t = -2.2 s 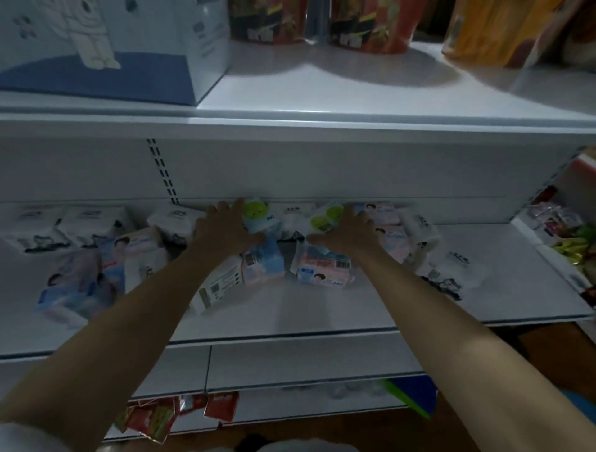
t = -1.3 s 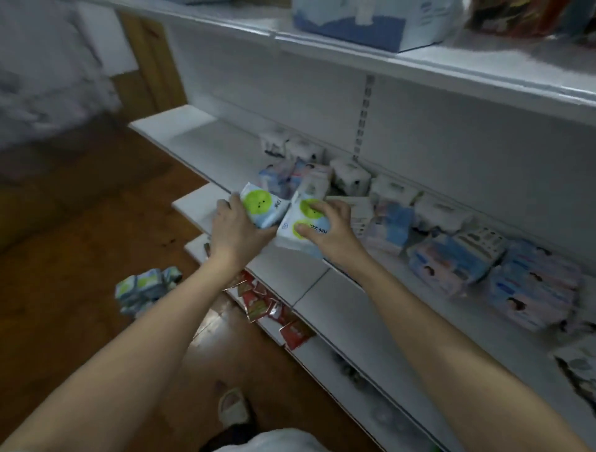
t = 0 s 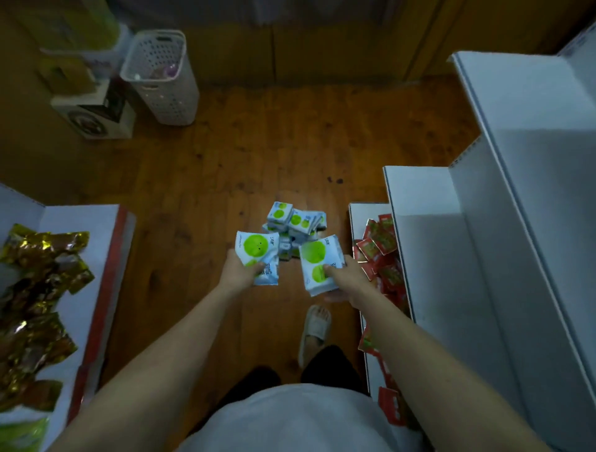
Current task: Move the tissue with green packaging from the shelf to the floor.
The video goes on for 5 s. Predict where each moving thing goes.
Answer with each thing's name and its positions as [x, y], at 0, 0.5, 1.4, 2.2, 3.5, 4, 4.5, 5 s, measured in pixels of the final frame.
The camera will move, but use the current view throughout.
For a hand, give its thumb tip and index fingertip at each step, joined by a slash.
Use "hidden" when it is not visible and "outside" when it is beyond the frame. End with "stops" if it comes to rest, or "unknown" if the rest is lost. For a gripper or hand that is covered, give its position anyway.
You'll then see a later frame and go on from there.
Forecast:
light blue tissue pack with green circles: [258, 255] [273, 256] [278, 252] [277, 262] stops
light blue tissue pack with green circles: [321, 264] [305, 256] [298, 253] [299, 262] stops
left hand: [267, 267]/[253, 259] [279, 260]/[274, 262] [283, 254]/[278, 258] [325, 200]/[311, 204] outside outside outside outside
right hand: [321, 267]/[326, 262] [311, 261]/[313, 257] [305, 251]/[308, 253] [347, 207]/[356, 224] unknown

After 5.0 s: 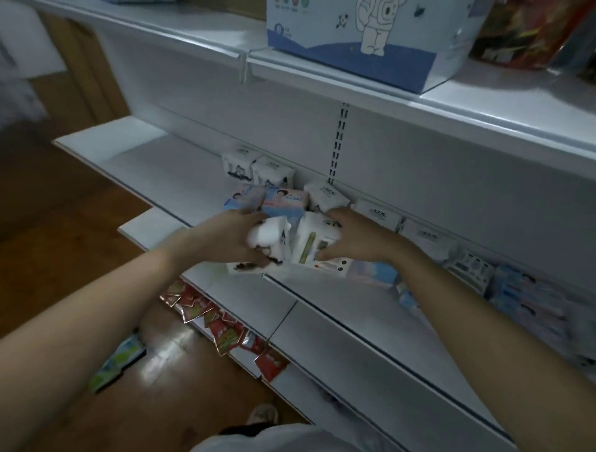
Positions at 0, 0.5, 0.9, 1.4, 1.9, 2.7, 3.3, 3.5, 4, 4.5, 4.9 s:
white tissue pack with black drawing: [264, 244] [131, 393] outside outside [101, 435] [143, 379] stops
white tissue pack with black drawing: [319, 242] [202, 340] [65, 433] outside [137, 399] [155, 358] [162, 359] stops
left hand: [268, 261]/[272, 218] [155, 392]/[133, 358] outside outside [104, 428]/[88, 430] [139, 380]/[128, 373] [78, 351]/[78, 351] [46, 346]/[50, 346] [29, 344]/[42, 338] [150, 307]/[158, 297] [222, 303]/[223, 297]
right hand: [315, 257]/[319, 217] [207, 358]/[213, 323] outside/[80, 385] outside/[54, 431] [124, 397]/[139, 381] [147, 357]/[161, 343] [97, 335]/[98, 341] [69, 330]/[72, 334] [47, 335]/[53, 354] [183, 306]/[199, 325] [247, 295]/[259, 310]

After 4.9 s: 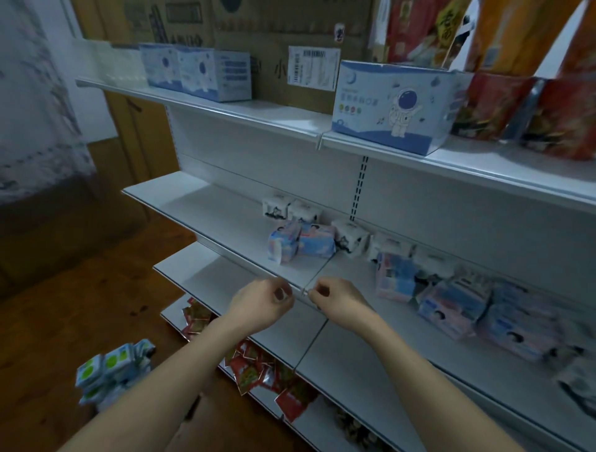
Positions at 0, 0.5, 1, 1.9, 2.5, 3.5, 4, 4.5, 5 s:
white tissue pack with black drawing: [277, 207] [277, 207] [284, 207] [271, 209] [201, 231] [74, 432] [154, 449] [165, 437] [160, 445]
white tissue pack with black drawing: [304, 213] [304, 213] [297, 210] [296, 209] [244, 207] [149, 383] [192, 417] [191, 415] [187, 412]
left hand: [293, 295]/[290, 293] [278, 233]/[280, 235] [277, 206]/[281, 193] [265, 216]/[265, 194] [213, 236]/[196, 216] [82, 429]/[66, 427] [162, 439]/[150, 449] [162, 439]/[155, 441] [134, 380]/[128, 394]
right hand: [310, 289]/[318, 302] [300, 243]/[307, 250] [291, 204]/[301, 199] [290, 218]/[303, 203] [244, 215]/[252, 198] [139, 385]/[151, 373] [187, 416]/[195, 406] [196, 411]/[198, 407] [162, 372]/[168, 373]

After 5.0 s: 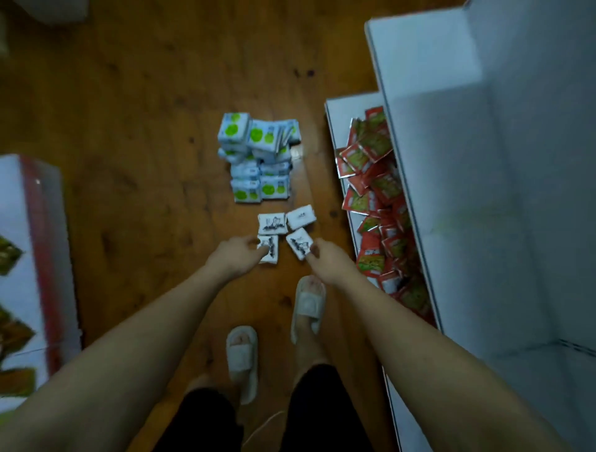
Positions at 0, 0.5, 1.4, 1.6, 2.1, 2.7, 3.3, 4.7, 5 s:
left hand: [270, 242]/[257, 240] [265, 346]/[255, 313] unknown
right hand: [306, 254]/[311, 254] [354, 358]/[367, 375] unknown

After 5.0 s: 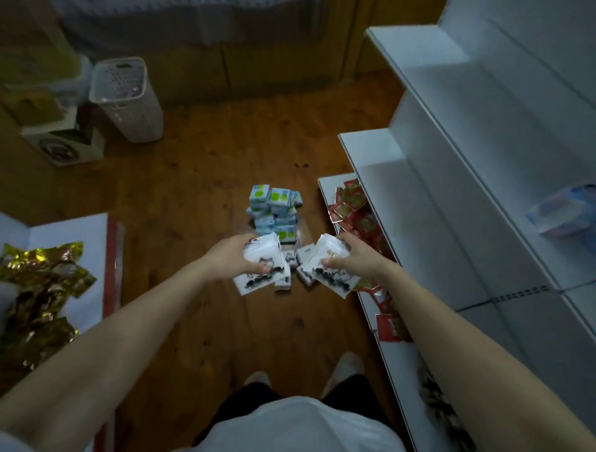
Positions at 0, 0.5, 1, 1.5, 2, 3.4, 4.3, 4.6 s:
white tissue pack with black drawing: [261, 264] [286, 274] [288, 274] [291, 269] stops
white tissue pack with black drawing: [331, 265] [322, 265] [310, 265] stops
left hand: [275, 269]/[261, 241] [292, 262]/[279, 266] [290, 268]/[283, 270] [289, 257]/[275, 260] [296, 202]/[284, 209] outside outside outside
right hand: [322, 263]/[329, 244] [319, 261]/[328, 261] [309, 261]/[314, 265] [315, 254]/[320, 257] [323, 199]/[326, 206] outside outside outside

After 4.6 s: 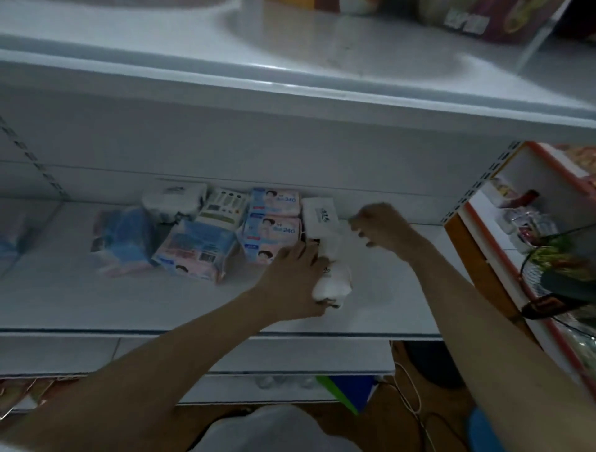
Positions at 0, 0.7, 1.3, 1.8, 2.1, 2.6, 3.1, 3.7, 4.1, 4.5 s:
white tissue pack with black drawing: [332, 284] [336, 278] outside outside outside outside outside outside outside outside
white tissue pack with black drawing: [321, 220] [345, 242] [311, 360] outside outside outside outside outside outside outside
left hand: [324, 311]/[320, 268] [330, 300]/[316, 250] [266, 424]/[209, 377] outside outside outside outside outside outside outside
right hand: [347, 221]/[354, 232] [328, 246]/[331, 214] [316, 367]/[276, 338] outside outside outside outside outside outside outside

